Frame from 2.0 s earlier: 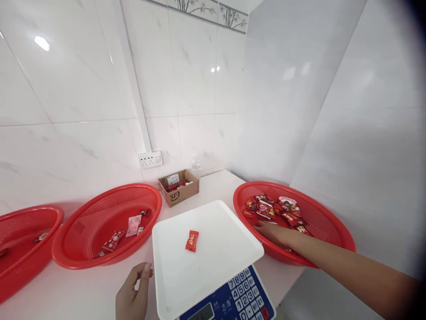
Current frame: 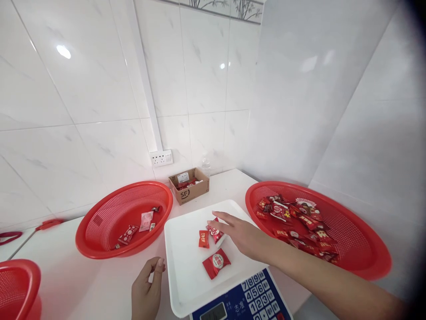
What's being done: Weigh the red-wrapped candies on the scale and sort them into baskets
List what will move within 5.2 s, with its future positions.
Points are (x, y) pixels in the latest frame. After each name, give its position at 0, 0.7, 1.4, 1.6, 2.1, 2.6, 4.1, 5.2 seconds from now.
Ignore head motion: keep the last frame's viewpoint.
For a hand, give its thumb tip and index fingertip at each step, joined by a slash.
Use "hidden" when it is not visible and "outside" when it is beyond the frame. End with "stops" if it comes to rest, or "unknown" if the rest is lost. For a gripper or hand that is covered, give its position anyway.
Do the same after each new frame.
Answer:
red candy with round white logo: (217, 262) (215, 263) (214, 264) (215, 264) (212, 261) (215, 252) stops
red candy with gold lettering: hidden hidden hidden hidden hidden (239, 256) (229, 238) (229, 238)
right hand: (238, 236)/(208, 223) (214, 269)/(203, 241) (209, 261)/(199, 237) (207, 248)/(198, 230) (204, 263)/(197, 237) (239, 257)/(228, 244) (301, 249)/(292, 243) (240, 220)/(246, 222)

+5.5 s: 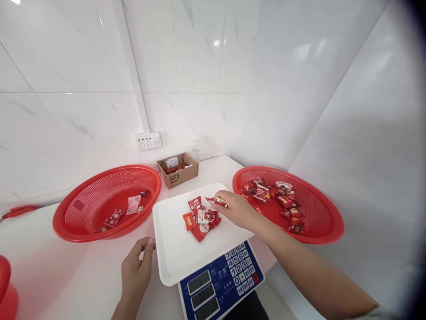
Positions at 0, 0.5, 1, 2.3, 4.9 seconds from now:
red candy with round white logo: (202, 229) (202, 229) (202, 229) (200, 232) (197, 237)
red candy with white ends: (207, 216) (207, 216) (207, 216) (210, 210) (199, 222)
red candy packet: (216, 202) (227, 196) (263, 211) hidden hidden
left hand: (153, 239)/(154, 242) (153, 240)/(155, 241) (145, 238)/(145, 238) (218, 217)/(215, 204) unknown
right hand: (211, 205)/(216, 207) (226, 197)/(228, 199) (261, 214)/(258, 205) (262, 219)/(253, 214) (260, 220)/(254, 212)

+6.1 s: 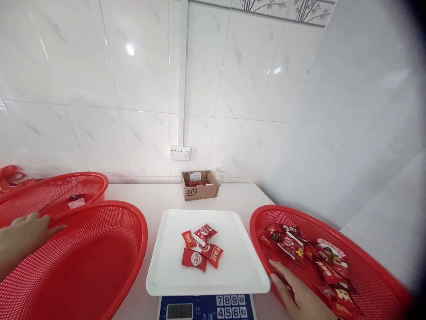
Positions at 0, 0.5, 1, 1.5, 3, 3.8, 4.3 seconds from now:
red plastic basket: hidden hidden (123, 195) (144, 193) stops
red candy with white ends: (202, 244) (202, 244) (202, 244) (202, 244) (207, 249) (157, 191) (147, 190)

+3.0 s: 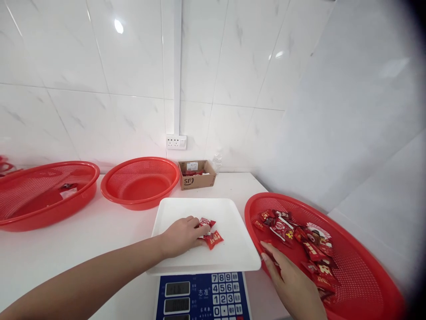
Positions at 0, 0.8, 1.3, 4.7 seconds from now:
red candy with white ends: (203, 234) (153, 181) (142, 179) (142, 179)
left hand: (206, 241)/(208, 230) (160, 174)/(159, 175) (214, 250)/(218, 246) unknown
right hand: (265, 254)/(261, 245) (265, 254)/(260, 244) (264, 254)/(260, 245) (268, 219)/(265, 212)

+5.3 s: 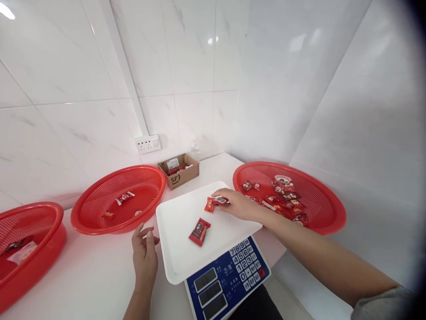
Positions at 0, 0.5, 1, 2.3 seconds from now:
dark red candy packet: (220, 201) (219, 218) (218, 216) (211, 224)
red candy with white label: hidden hidden (219, 204) (205, 209)
right hand: (218, 207)/(210, 199) (219, 209)/(210, 205) (223, 205)/(216, 200) (201, 239)/(194, 217)

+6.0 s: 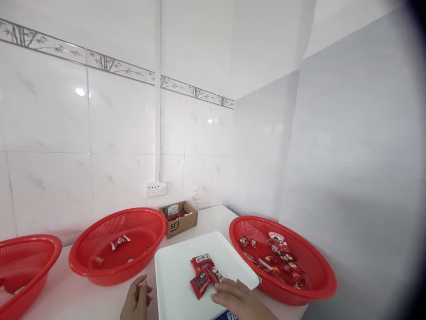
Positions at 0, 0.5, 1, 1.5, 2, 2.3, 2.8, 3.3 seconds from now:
dark red candy packet: (214, 275) (216, 284) (216, 284) (219, 279) (220, 278) (222, 275) (225, 275) (219, 268)
left hand: (146, 284)/(146, 283) (146, 286)/(147, 284) (144, 284)/(146, 281) (132, 280)/(133, 275) (200, 279)/(205, 272) (201, 284)/(203, 276) (207, 284)/(207, 271) (207, 287)/(207, 277)
right hand: outside/(207, 304) outside/(216, 298) (217, 290)/(210, 278) (222, 285)/(212, 272) (222, 277)/(214, 272) (226, 275)/(217, 272) (230, 278)/(221, 274) (219, 271)/(211, 262)

